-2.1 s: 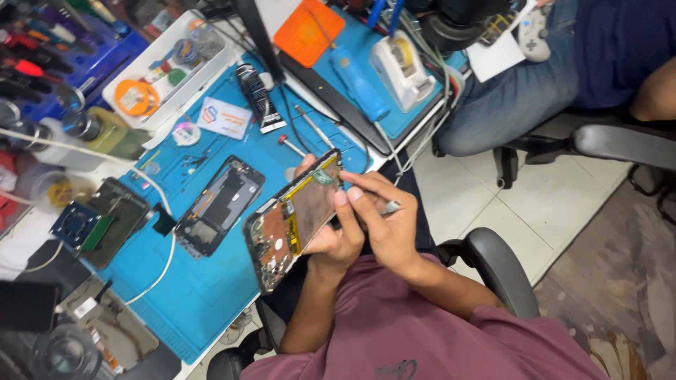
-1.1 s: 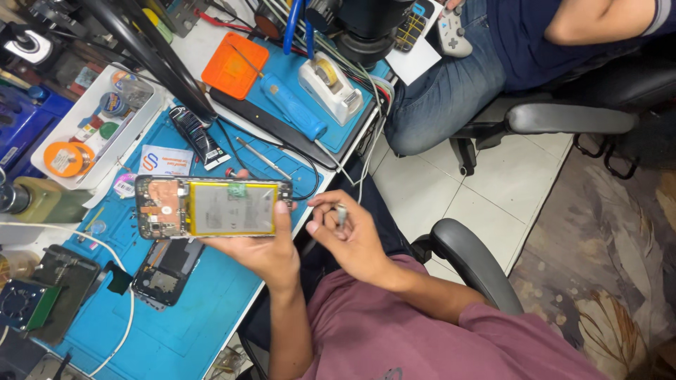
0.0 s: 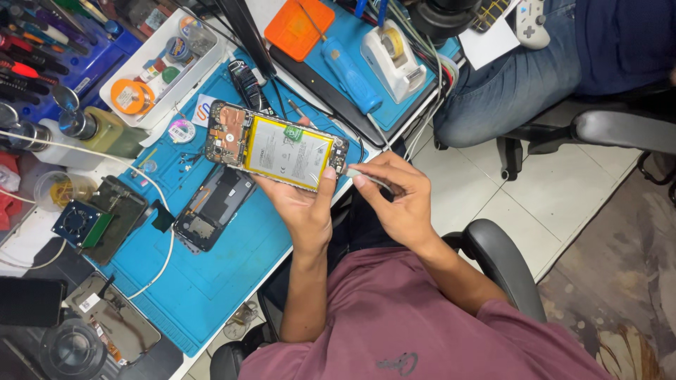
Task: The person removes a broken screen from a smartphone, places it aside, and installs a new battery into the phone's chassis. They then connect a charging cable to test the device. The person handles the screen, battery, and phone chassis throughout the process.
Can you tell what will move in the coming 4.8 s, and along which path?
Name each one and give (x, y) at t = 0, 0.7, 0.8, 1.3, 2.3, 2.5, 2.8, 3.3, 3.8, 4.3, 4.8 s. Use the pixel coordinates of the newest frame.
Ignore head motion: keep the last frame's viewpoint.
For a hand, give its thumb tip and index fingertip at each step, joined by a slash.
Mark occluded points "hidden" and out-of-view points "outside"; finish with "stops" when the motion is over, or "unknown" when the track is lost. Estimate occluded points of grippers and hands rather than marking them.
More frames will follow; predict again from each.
opened phone chassis with yellow-edged battery: (276, 149) (280, 153) (282, 154) (287, 156) (268, 161) (267, 162) (268, 165) (281, 161) (289, 162) (292, 147) (308, 151)
silver metal tweezers: (372, 179) (359, 177) (358, 178) (361, 178) (376, 184) (380, 163) (372, 166) (372, 164) (380, 168) (365, 172) (396, 185)
left hand: (335, 168)/(252, 135) (344, 178)/(260, 152) (344, 181)/(265, 159) (347, 179)/(275, 154) (325, 168)/(245, 150) (330, 169)/(244, 152) (332, 169)/(242, 156) (341, 175)/(268, 156) (349, 179)/(274, 156) (322, 151)/(262, 134) (300, 156)/(232, 153)
right hand: (358, 180)/(354, 163) (362, 178)/(356, 174) (361, 179)/(355, 176) (362, 180)/(357, 176) (360, 180)/(371, 166) (358, 172)/(356, 156) (346, 173)/(346, 166) (350, 169)/(348, 170) (354, 169)/(352, 174) (347, 169)/(335, 167) (372, 174)/(370, 175)

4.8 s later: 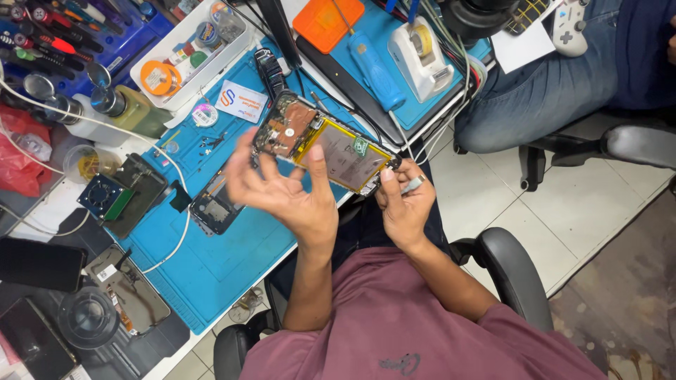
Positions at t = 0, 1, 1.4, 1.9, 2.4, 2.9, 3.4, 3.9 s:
opened phone chassis with yellow-edged battery: (325, 145) (330, 158) (327, 161) (323, 159) (322, 160) (312, 159) (311, 158) (309, 176)
silver metal tweezers: (411, 186) (412, 218) (407, 217) (404, 218) (402, 213) (397, 198) (403, 183) (407, 206)
left hand: (318, 149)/(251, 140) (307, 144)/(300, 141) (302, 144)/(294, 150) (302, 146)/(290, 143) (294, 145)/(285, 149) (288, 157)/(280, 154) (359, 181)/(304, 152) (360, 195)/(301, 160)
right hand: (387, 173)/(386, 173) (386, 199)/(393, 186) (381, 198)/(388, 189) (377, 198)/(386, 186) (376, 195)/(382, 184) (374, 182)/(372, 181) (379, 177)/(374, 177) (377, 195)/(377, 183)

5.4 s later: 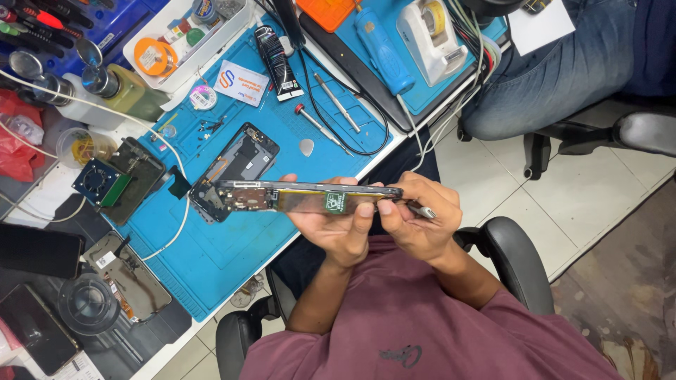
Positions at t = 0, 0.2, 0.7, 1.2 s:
opened phone chassis with yellow-edged battery: (308, 197) (307, 198) (321, 134) (325, 133)
silver metal tweezers: (420, 210) (420, 199) (431, 163) (418, 157)
left hand: (367, 205)/(293, 173) (367, 195)/(290, 173) (371, 167)/(301, 127) (371, 159)/(345, 128)
right hand: (380, 199)/(386, 190) (379, 187)/(381, 181) (393, 156)/(388, 151) (392, 161)/(389, 147)

